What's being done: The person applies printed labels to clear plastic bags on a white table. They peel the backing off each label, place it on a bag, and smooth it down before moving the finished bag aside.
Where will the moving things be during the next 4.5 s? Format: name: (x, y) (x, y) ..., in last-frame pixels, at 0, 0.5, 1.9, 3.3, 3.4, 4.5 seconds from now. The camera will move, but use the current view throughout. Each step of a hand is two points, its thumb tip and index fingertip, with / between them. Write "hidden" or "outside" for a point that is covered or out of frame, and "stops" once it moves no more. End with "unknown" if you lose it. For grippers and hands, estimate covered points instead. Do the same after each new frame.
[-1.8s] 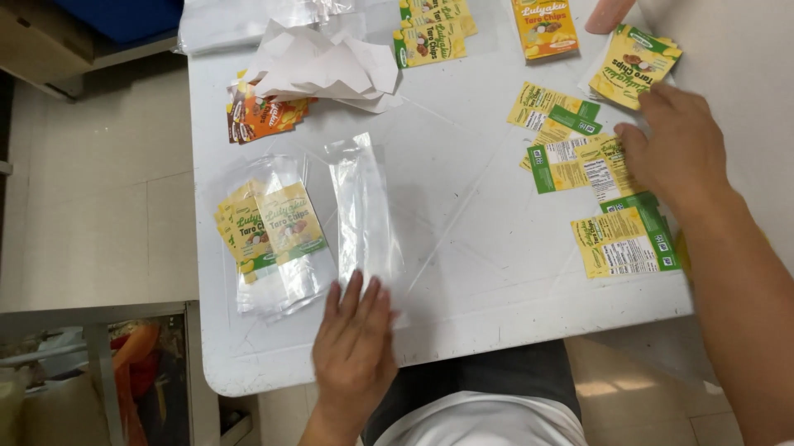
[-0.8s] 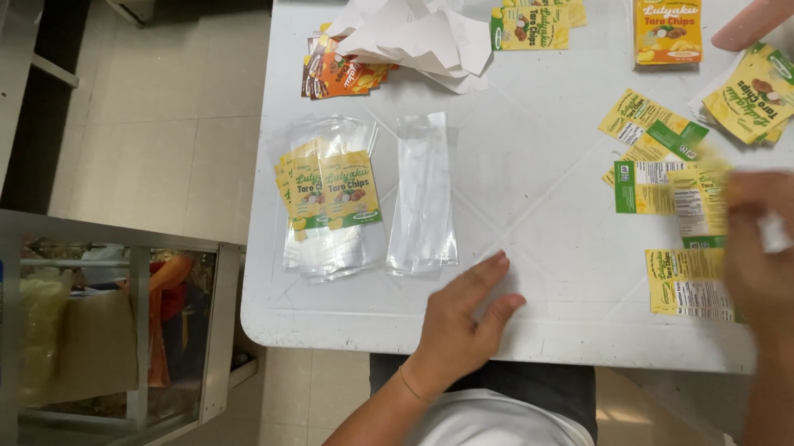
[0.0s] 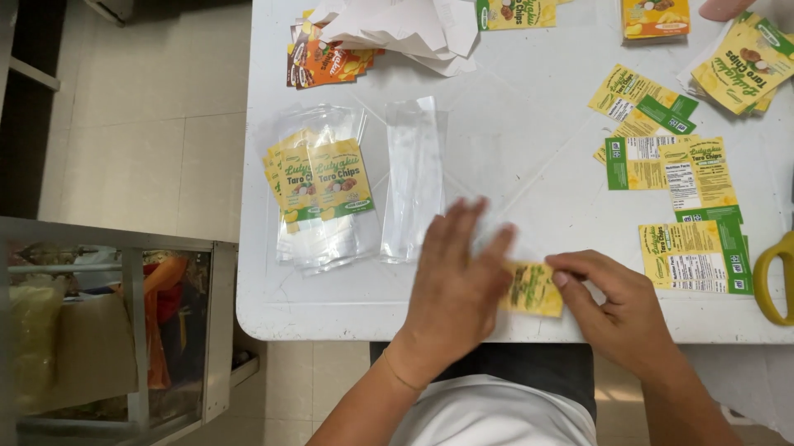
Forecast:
yellow taro chips label: (521, 287) (518, 263) (508, 268) stops
left hand: (503, 267)/(503, 232) (517, 276)/(513, 278) (539, 280)/(506, 282) stops
right hand: (560, 278)/(550, 262) (544, 283)/(544, 269) (559, 288)/(580, 276) (559, 289)/(581, 281) (558, 289)/(581, 283) (562, 290)/(589, 287)

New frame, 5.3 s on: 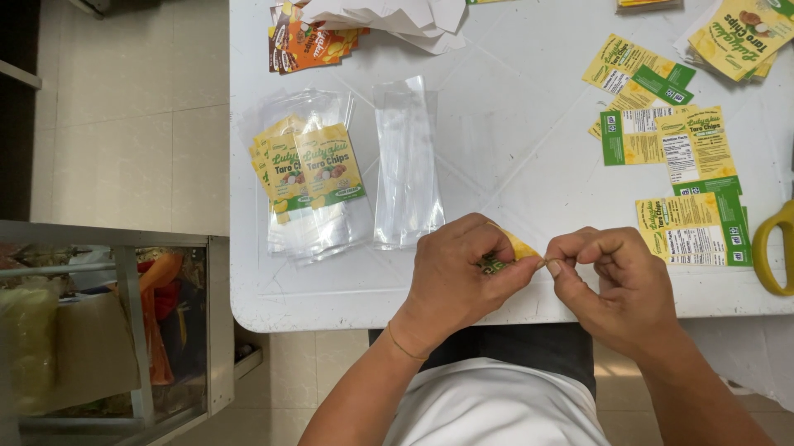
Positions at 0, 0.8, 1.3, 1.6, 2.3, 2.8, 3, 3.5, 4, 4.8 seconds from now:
yellow taro chips label: (506, 251) (535, 217) (534, 217) (543, 247) (530, 254) (515, 234) (504, 192) (501, 184) stops
left hand: (534, 257)/(499, 265) (545, 255)/(549, 253) (541, 254)/(546, 253) (536, 260)/(542, 262) (525, 247)/(500, 204) (510, 219)/(470, 166) (500, 192)/(464, 159) (486, 184)/(483, 164) (493, 206)/(487, 191) (490, 213)/(484, 197)
right hand: (558, 270)/(590, 265) (569, 258)/(608, 251) (563, 256)/(588, 277) (576, 256)/(611, 247) (532, 267)/(521, 268) (527, 235)/(530, 239) (519, 198)/(531, 201) (521, 196)/(534, 199) (523, 196)/(535, 197) (523, 204)/(537, 199)

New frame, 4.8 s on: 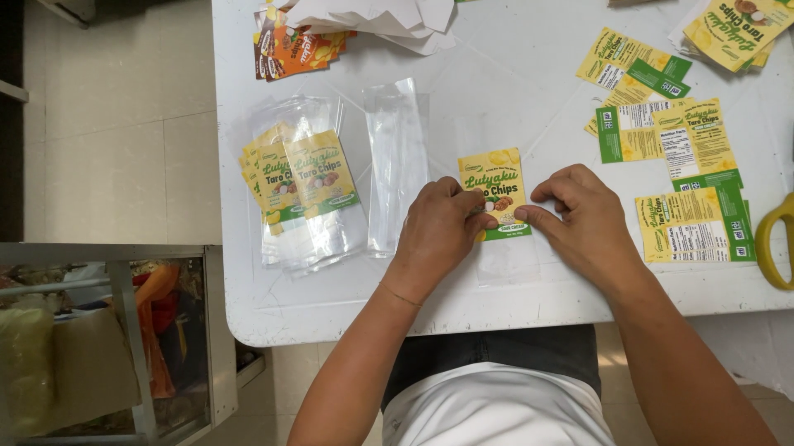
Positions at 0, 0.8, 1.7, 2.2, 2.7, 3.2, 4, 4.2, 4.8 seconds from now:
left hand: (487, 218)/(481, 202) (483, 220)/(480, 196) (486, 215)/(482, 189) stops

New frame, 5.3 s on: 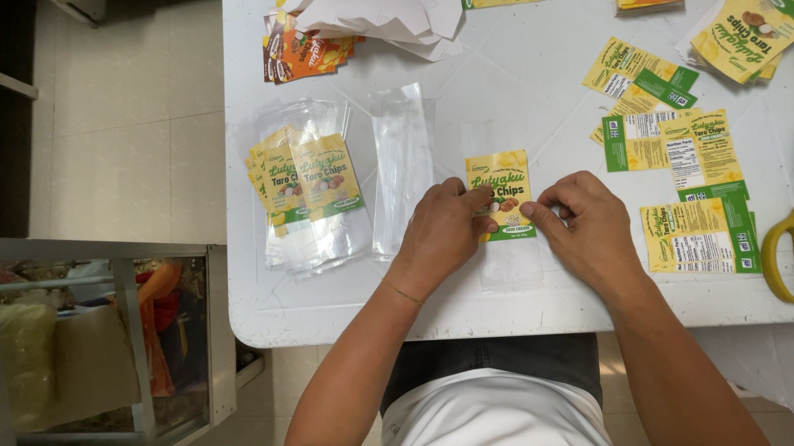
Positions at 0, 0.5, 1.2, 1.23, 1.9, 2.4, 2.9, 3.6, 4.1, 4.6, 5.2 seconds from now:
yellow taro chips label: (500, 196) (499, 197) (499, 196) (499, 196) (500, 199) (500, 198) (501, 200) (510, 220) (529, 251) (520, 222) (500, 196)
left hand: (490, 220)/(487, 194) (490, 222)/(488, 195) (490, 221)/(486, 202) (490, 221)/(486, 202) (491, 223)/(490, 193) (490, 221)/(490, 197) (490, 224)/(490, 195) (486, 214)/(468, 186) (485, 255)/(503, 250) (500, 213)/(471, 212) (479, 208)/(481, 182)
right hand: (525, 202)/(539, 209) (527, 203)/(540, 210) (531, 203)/(538, 205) (531, 203)/(538, 204) (522, 215)/(538, 202) (522, 216)/(538, 202) (518, 182)/(533, 160) (531, 190)/(538, 192) (557, 254)/(571, 254) (539, 220)/(584, 147) (519, 217)/(551, 160)

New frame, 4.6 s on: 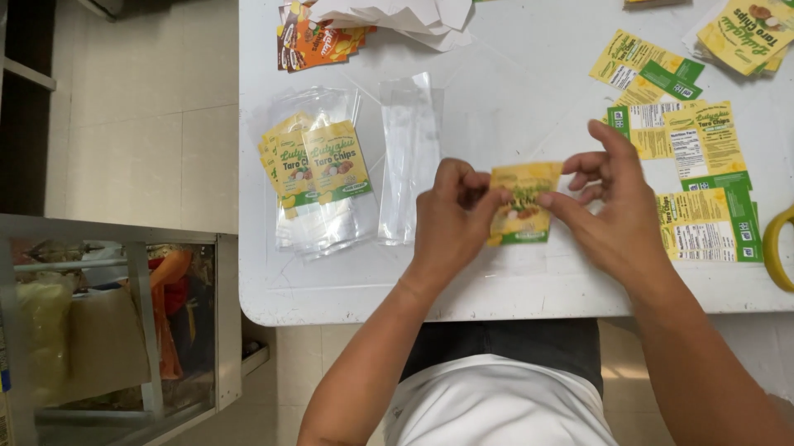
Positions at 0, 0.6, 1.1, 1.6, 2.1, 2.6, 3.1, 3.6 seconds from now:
yellow taro chips label: (522, 203) (506, 183) stops
left hand: (503, 194)/(475, 193) (484, 193)/(485, 168) (490, 200)/(490, 182) stops
right hand: (542, 203)/(587, 131) (522, 201)/(555, 147) (523, 203)/(549, 151) (524, 206)/(552, 150) (524, 204)/(553, 150) (524, 203)/(554, 147) (529, 192)/(552, 142) (534, 129)/(544, 112)

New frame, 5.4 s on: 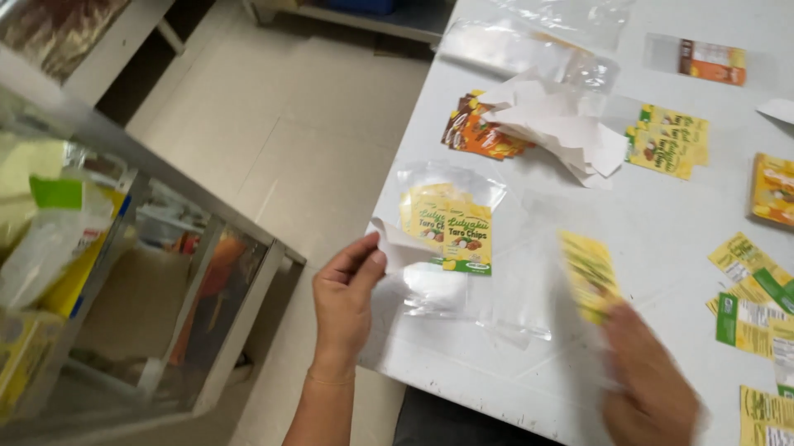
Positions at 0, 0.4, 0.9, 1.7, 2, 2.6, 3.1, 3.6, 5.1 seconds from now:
yellow taro chips label: (589, 275) (466, 232) stops
clear plastic bag: (589, 280) (464, 241) stops
white label backing paper: (402, 247) (519, 92) (548, 122) stops
yellow taro chips label: hidden hidden outside outside outside (764, 346) (687, 342) (685, 369) (684, 375)
clear plastic bag: hidden hidden (553, 253) (535, 303) (540, 336) (620, 312) (634, 302) stops
left hand: (382, 256)/(378, 235) (509, 116)/(491, 102) (548, 318)/(558, 282) (503, 421)/(518, 388) (508, 399)/(526, 393) (627, 398)/(620, 377) (621, 344)/(593, 318) (645, 362)/(628, 341) (663, 374)/(638, 369)
right hand: (612, 367)/(607, 328) (479, 343)/(494, 308) (727, 398)/(740, 387) outside outside (750, 378)/(753, 369) (667, 395)/(670, 377) (644, 392)/(651, 357) (661, 386)/(679, 374)

